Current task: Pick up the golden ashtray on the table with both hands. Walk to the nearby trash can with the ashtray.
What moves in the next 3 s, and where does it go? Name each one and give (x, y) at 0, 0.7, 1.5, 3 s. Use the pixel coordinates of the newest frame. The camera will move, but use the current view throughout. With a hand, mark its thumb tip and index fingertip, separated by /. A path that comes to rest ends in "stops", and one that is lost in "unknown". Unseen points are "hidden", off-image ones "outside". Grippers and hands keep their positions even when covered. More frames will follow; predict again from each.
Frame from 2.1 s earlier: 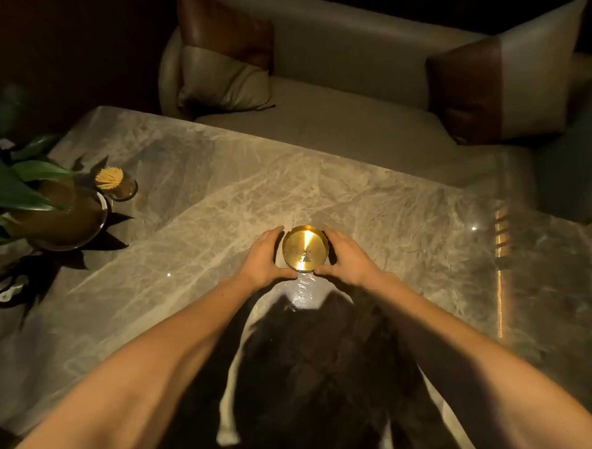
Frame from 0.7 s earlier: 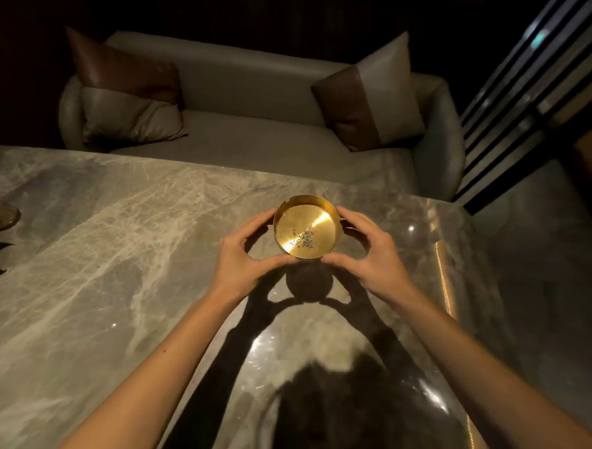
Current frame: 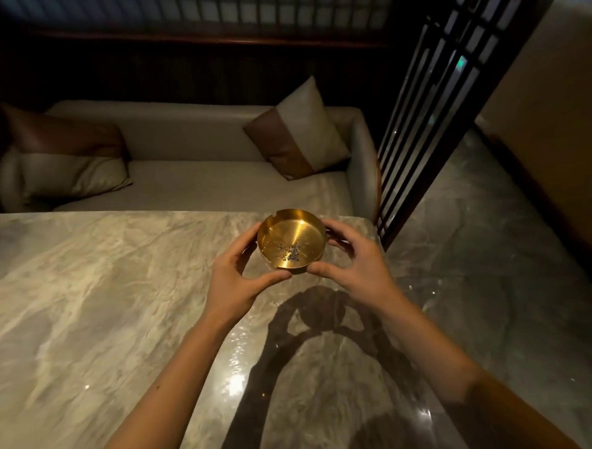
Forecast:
round golden ashtray: (291, 240) (312, 230) (510, 228) (446, 333)
left hand: (289, 277)/(264, 221) (305, 268)/(286, 211) (510, 264)/(485, 212) (451, 344)/(434, 331)
right hand: (304, 269)/(315, 219) (334, 259)/(343, 212) (535, 251)/(527, 211) (461, 344)/(454, 331)

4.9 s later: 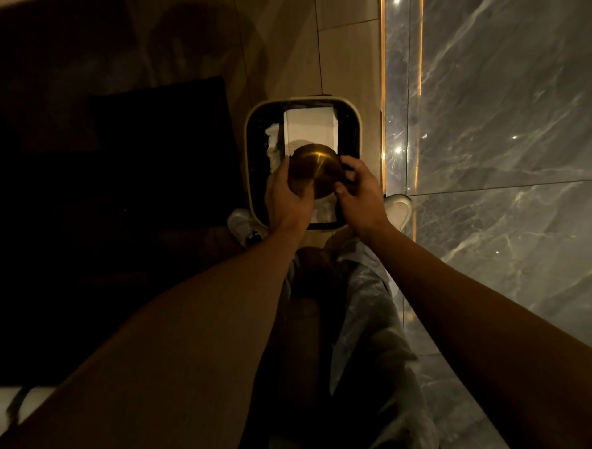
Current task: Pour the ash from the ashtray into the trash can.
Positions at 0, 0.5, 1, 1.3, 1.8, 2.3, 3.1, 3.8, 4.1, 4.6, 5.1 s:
round golden ashtray: (315, 170) (318, 171) (321, 172) (323, 168) (318, 171) (316, 166) (318, 173) (318, 175) (318, 175) (324, 166) (336, 164)
left hand: (308, 185)/(288, 156) (326, 202)/(293, 146) (328, 201)/(304, 140) (335, 197)/(308, 137) (340, 201)/(315, 146) (339, 198)/(312, 151) (338, 204)/(311, 153) (342, 205)/(316, 158) (338, 206)/(306, 153) (342, 175)/(316, 154) (320, 129)/(323, 135)
right hand: (340, 187)/(341, 161) (343, 180)/(337, 154) (343, 173)/(336, 150) (340, 171)/(341, 147) (328, 176)/(320, 140) (327, 181)/(317, 145) (331, 186)/(320, 149) (333, 174)/(327, 135) (336, 181)/(329, 145) (356, 154)/(344, 146) (367, 144)/(361, 140)

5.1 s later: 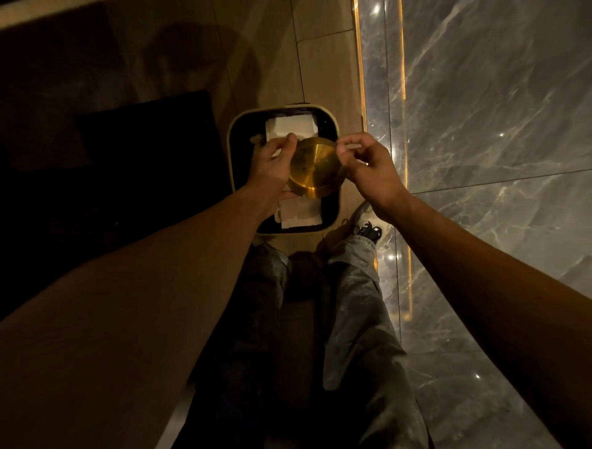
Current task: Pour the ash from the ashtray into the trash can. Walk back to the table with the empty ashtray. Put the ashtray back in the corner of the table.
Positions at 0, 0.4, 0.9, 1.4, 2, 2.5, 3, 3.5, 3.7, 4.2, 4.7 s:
round golden ashtray: (314, 168) (339, 155) hidden hidden hidden hidden hidden hidden hidden hidden outside
left hand: (296, 135)/(300, 141) (317, 130)/(315, 114) unknown
right hand: (341, 148)/(335, 144) (383, 131)/(371, 127) unknown

